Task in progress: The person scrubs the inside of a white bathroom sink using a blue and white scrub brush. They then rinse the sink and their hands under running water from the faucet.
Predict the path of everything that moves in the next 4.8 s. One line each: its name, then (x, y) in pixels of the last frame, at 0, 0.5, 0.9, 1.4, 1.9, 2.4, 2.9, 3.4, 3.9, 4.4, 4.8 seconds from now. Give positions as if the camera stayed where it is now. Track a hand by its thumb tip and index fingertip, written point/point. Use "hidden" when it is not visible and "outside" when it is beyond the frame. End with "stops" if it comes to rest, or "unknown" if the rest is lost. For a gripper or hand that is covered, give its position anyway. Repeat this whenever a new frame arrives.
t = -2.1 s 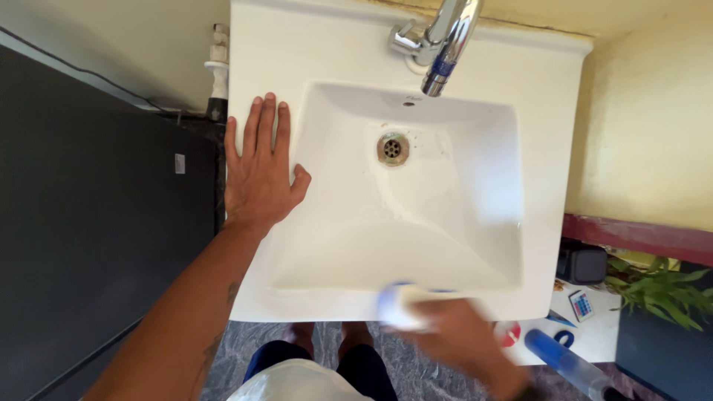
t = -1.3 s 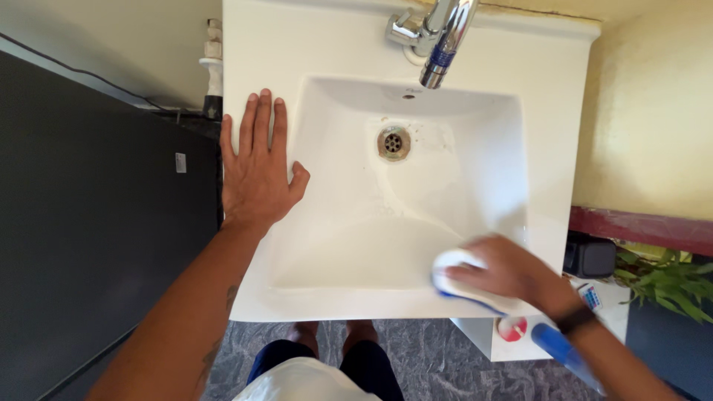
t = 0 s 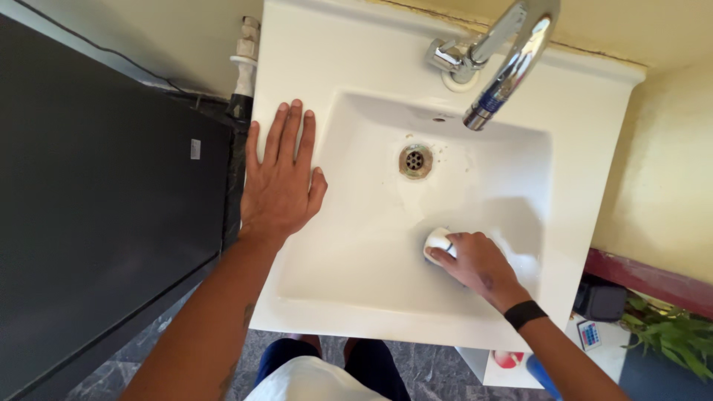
blue and white scrub brush: (443, 247) (384, 188) (382, 238) (395, 203) (390, 176) (391, 148) (379, 169) (395, 196) (400, 212) (414, 224) (395, 181)
right hand: (425, 251)/(446, 250) (365, 186)/(384, 190) (356, 250)/(375, 246) (379, 209)/(402, 217) (377, 179)/(403, 191) (376, 151)/(398, 158) (366, 170)/(393, 175) (382, 195)/(409, 198) (383, 213)/(409, 225) (395, 221)/(419, 228) (385, 186)/(408, 194)

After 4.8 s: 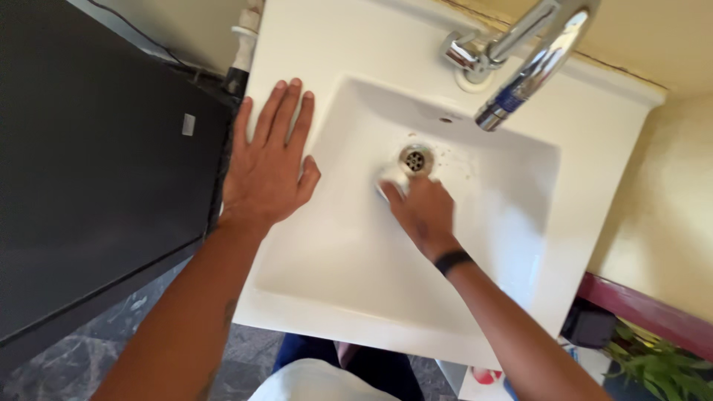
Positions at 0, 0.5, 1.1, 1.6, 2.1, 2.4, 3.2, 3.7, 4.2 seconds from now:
blue and white scrub brush: (396, 182) (436, 170) (451, 170) (443, 165) (438, 175) (418, 232) (413, 185) (421, 201) (393, 220)
right hand: (385, 186)/(407, 197) (423, 165)/(443, 179) (445, 162)/(461, 176) (429, 167)/(446, 175) (431, 174)/(451, 177) (405, 225)/(427, 230) (398, 192)/(421, 189) (404, 202)/(424, 197) (379, 226)/(397, 222)

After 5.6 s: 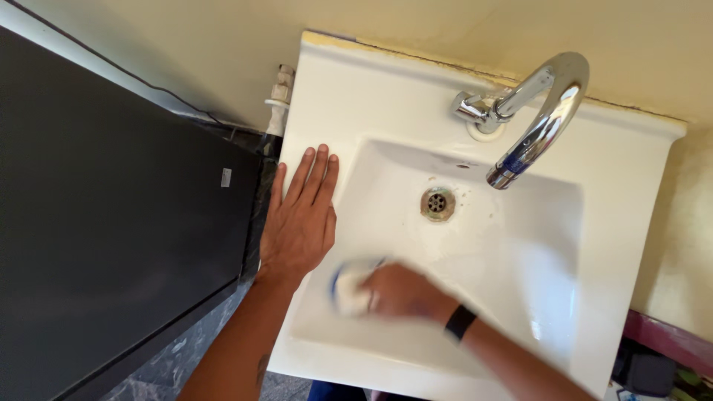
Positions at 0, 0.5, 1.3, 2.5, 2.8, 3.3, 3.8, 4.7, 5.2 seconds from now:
blue and white scrub brush: (359, 286) (385, 203) (388, 205) (553, 199) (540, 208) (491, 222) (542, 200) (508, 211) (491, 213)
right hand: (358, 311)/(359, 290) (367, 213)/(374, 202) (385, 206)/(389, 199) (563, 196)/(531, 217) (573, 203)/(537, 221) (547, 215)/(516, 228) (574, 213)/(541, 221) (558, 208)/(525, 215) (534, 213)/(506, 220)

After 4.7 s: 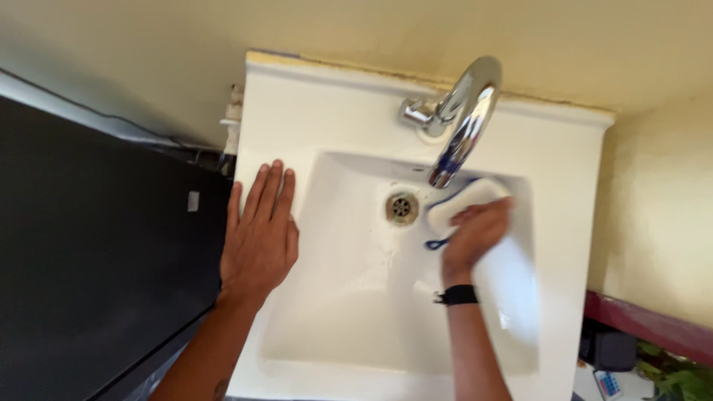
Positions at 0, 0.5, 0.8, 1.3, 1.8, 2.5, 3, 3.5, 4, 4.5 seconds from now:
blue and white scrub brush: (466, 207) (452, 210) (400, 211) (400, 210) (379, 211) (366, 234) (386, 216) (414, 221) (429, 242) (415, 262)
right hand: (510, 200)/(482, 210) (492, 207)/(466, 216) (452, 196)/(433, 205) (449, 192)/(432, 201) (426, 191)/(411, 202) (379, 198)/(382, 229) (387, 186)/(393, 202) (412, 200)/(418, 220) (417, 218)/(430, 237) (399, 257)/(413, 265)

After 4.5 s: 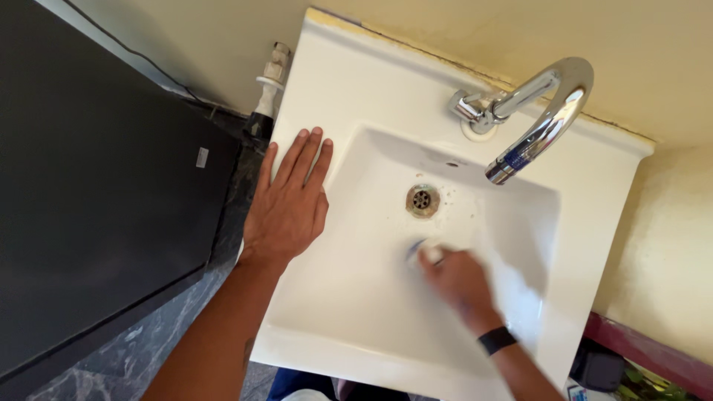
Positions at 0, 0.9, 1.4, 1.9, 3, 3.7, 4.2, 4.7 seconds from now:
blue and white scrub brush: (430, 258) (403, 192) (432, 207) (452, 234) (437, 255) (446, 210) (448, 255) (390, 277)
right hand: (415, 251)/(426, 261) (390, 183)/(403, 197) (423, 189)/(436, 207) (434, 215)/(448, 236) (417, 252)/(434, 266) (426, 202)/(445, 222) (427, 252)/(445, 267) (371, 278)/(393, 286)

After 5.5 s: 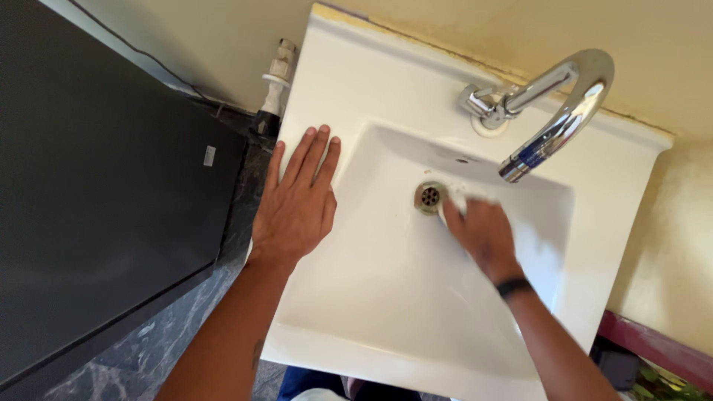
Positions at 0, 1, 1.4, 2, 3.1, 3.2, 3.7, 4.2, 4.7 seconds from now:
blue and white scrub brush: (456, 212) (402, 277) (395, 231) (389, 199) (428, 196) (395, 199) (438, 204) (454, 244) (412, 267)
right hand: (435, 207)/(452, 225) (385, 275)/(408, 281) (388, 223)/(408, 237) (384, 194)/(402, 206) (417, 198)/(435, 212) (388, 203)/(408, 219) (429, 192)/(445, 208) (433, 238)/(454, 256) (399, 267)/(419, 276)

